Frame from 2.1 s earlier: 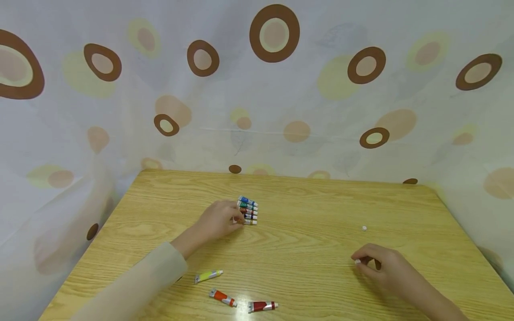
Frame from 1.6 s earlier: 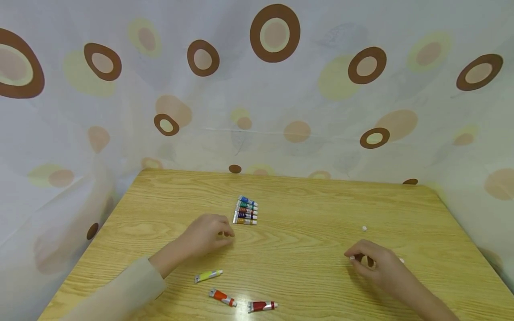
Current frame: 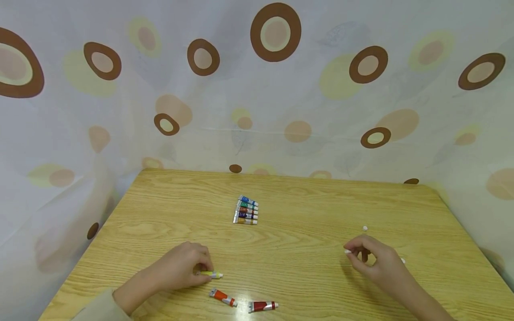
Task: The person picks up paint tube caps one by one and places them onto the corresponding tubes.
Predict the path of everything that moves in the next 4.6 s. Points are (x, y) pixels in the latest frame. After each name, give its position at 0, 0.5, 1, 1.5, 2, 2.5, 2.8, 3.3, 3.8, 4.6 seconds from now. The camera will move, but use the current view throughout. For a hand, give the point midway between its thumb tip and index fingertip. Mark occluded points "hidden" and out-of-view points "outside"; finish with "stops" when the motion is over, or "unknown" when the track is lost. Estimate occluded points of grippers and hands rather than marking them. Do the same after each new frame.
yellow paint tube: (210, 274) (214, 266) (225, 256) (239, 242) (259, 230) (272, 228) (280, 231) (285, 233) stops
small white cap: (348, 251) (348, 250) (343, 247) (334, 243) (320, 236) (308, 235) (302, 235) stops
left hand: (220, 272) (225, 265) (234, 256) (250, 242) (268, 232) (281, 230) (287, 232) (295, 233) (298, 232) (298, 231)
right hand: (349, 249) (348, 248) (344, 245) (335, 241) (322, 234) (312, 233) (306, 234) stops

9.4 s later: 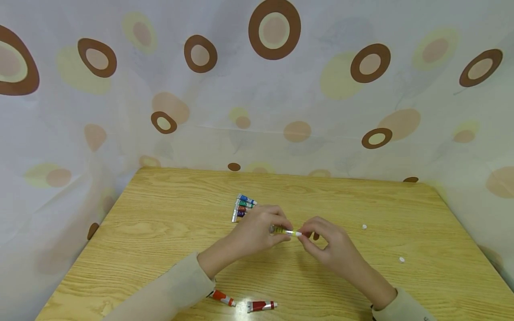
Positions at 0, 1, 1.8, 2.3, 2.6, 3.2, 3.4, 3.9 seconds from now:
yellow paint tube: (284, 232) (285, 233) (283, 236) (282, 237) (270, 234) (254, 226) (249, 224) (245, 225)
small white cap: (300, 235) (300, 235) (297, 238) (294, 238) (283, 236) (265, 229) (259, 226) (254, 226)
left hand: (296, 232) (296, 234) (294, 236) (291, 236) (281, 234) (266, 228) (261, 225) (257, 225)
right hand: (303, 234) (301, 234) (299, 237) (299, 238) (306, 236) (330, 231) (342, 228) (362, 221)

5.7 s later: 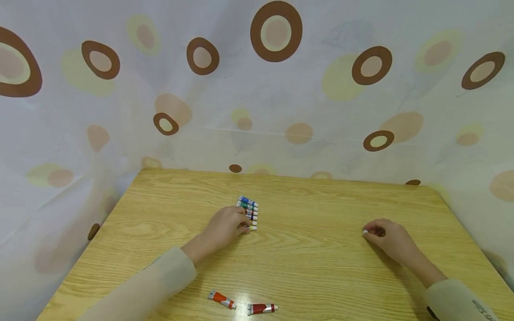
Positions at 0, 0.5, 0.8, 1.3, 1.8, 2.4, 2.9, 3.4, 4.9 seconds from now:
orange paint tube: (222, 300) (222, 300) (222, 300) (222, 300) (222, 300) (223, 300) (224, 292) (231, 277) (271, 243)
small white cap: (365, 232) (365, 231) (363, 230) (364, 230) (358, 236) (346, 247) (341, 252) (338, 250) (307, 245)
left hand: (257, 226) (256, 226) (253, 231) (245, 250) (240, 274) (235, 298) (237, 293) (242, 276) (277, 243)
right hand: (364, 231) (364, 229) (363, 229) (363, 229) (357, 234) (344, 243) (339, 247) (338, 247) (310, 243)

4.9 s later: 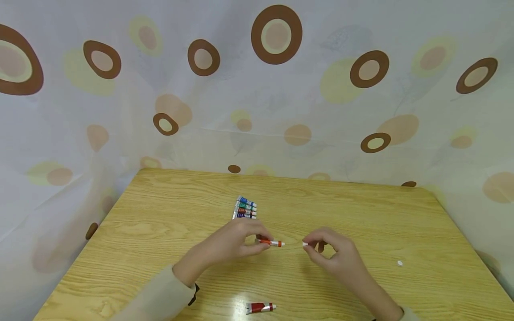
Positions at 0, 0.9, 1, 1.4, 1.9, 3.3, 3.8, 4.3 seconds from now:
orange paint tube: (270, 243) (280, 241) (280, 241) (282, 240) (282, 239) (280, 241) stops
small white cap: (305, 244) (296, 245) stops
left hand: (276, 243) (286, 241) stops

